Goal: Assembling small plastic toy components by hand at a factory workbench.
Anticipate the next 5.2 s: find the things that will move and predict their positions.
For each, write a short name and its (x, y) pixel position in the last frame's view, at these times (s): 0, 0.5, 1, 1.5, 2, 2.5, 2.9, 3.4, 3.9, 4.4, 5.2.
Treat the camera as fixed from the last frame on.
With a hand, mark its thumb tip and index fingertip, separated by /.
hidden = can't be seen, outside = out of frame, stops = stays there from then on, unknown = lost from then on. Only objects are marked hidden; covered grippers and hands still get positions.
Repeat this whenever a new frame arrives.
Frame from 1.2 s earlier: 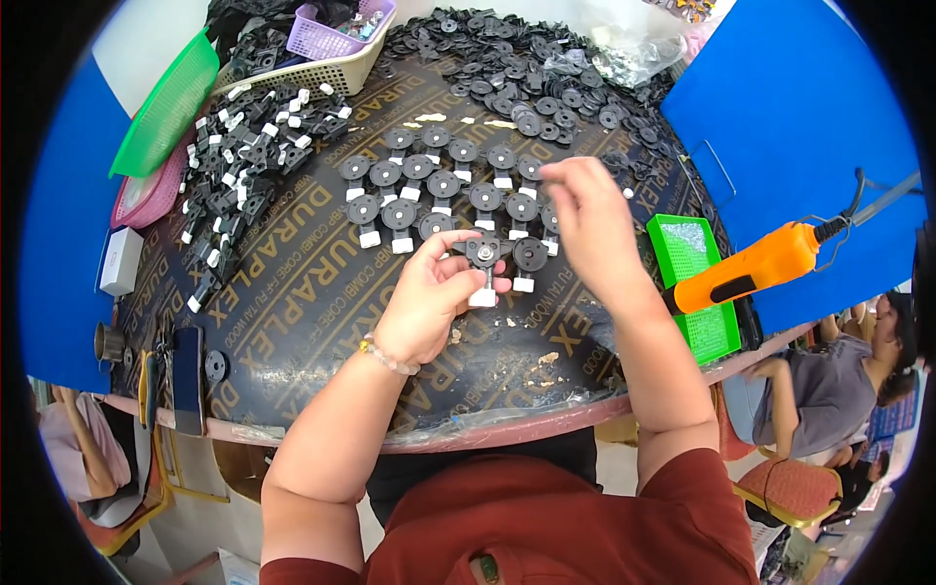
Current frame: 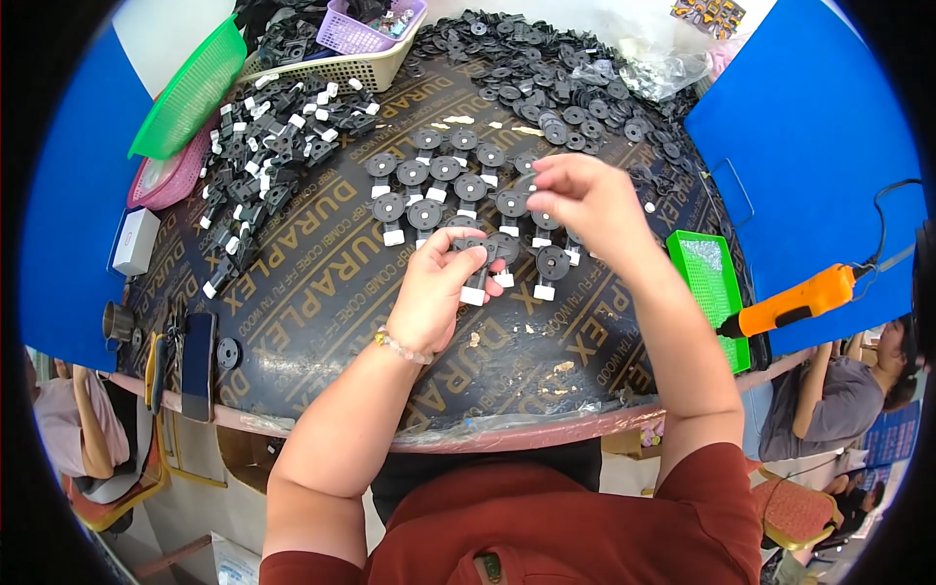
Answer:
black plastic bracket with white tip: (475, 269) (479, 267) (499, 276) (507, 283) (567, 218) (580, 206) (589, 198) stops
black plastic disc: (538, 187) (521, 243) (510, 255) (520, 262) (583, 202) (592, 186) stops
black plastic bracket with white tip: hidden hidden hidden hidden hidden hidden hidden (314, 176) (438, 194) (463, 245) (491, 263)
left hand: (482, 250)/(487, 239) (487, 249)/(492, 233) (484, 251)/(503, 231) (491, 260)/(508, 238) (493, 256)/(497, 219) (516, 279)/(527, 246) (272, 233)/(257, 206) (306, 203)/(295, 177) (431, 215)/(429, 183) (452, 247)/(447, 216) (488, 274)/(489, 229)
right hand: (541, 199)/(544, 185) (520, 271)/(532, 231) (512, 284)/(517, 234) (522, 291)/(514, 240) (580, 224)/(587, 180) (591, 196)/(590, 164) (636, 242)/(636, 202) (585, 195)/(568, 175) (604, 215)/(589, 188) (673, 344)/(671, 338) (666, 335)/(662, 329)

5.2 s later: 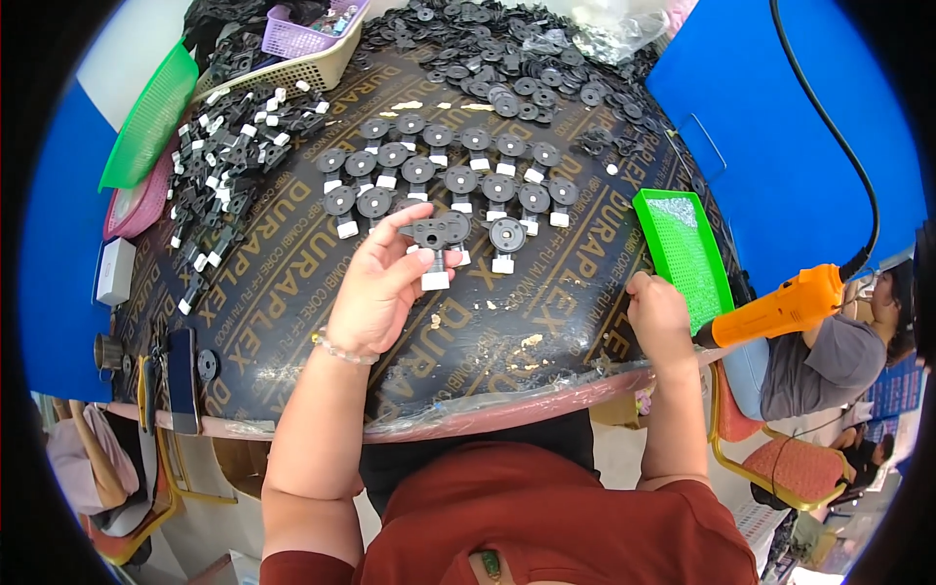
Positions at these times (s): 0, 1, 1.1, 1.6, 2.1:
black plastic bracket with white tip: (436, 244) (446, 272) (441, 271) (436, 262) (376, 222)
black plastic disc: hidden hidden hidden (501, 100) (454, 314)
small metal washer: hidden hidden hidden (436, 251) (371, 211)
left hand: (432, 255)/(431, 210) (450, 260)/(459, 241) (444, 257)/(453, 241) (424, 243)/(436, 229) (346, 213)/(362, 195)
right hand: (641, 298)/(636, 292) (564, 150)/(562, 127) (549, 134)/(547, 112) (505, 117)/(513, 99) (473, 317)/(438, 302)

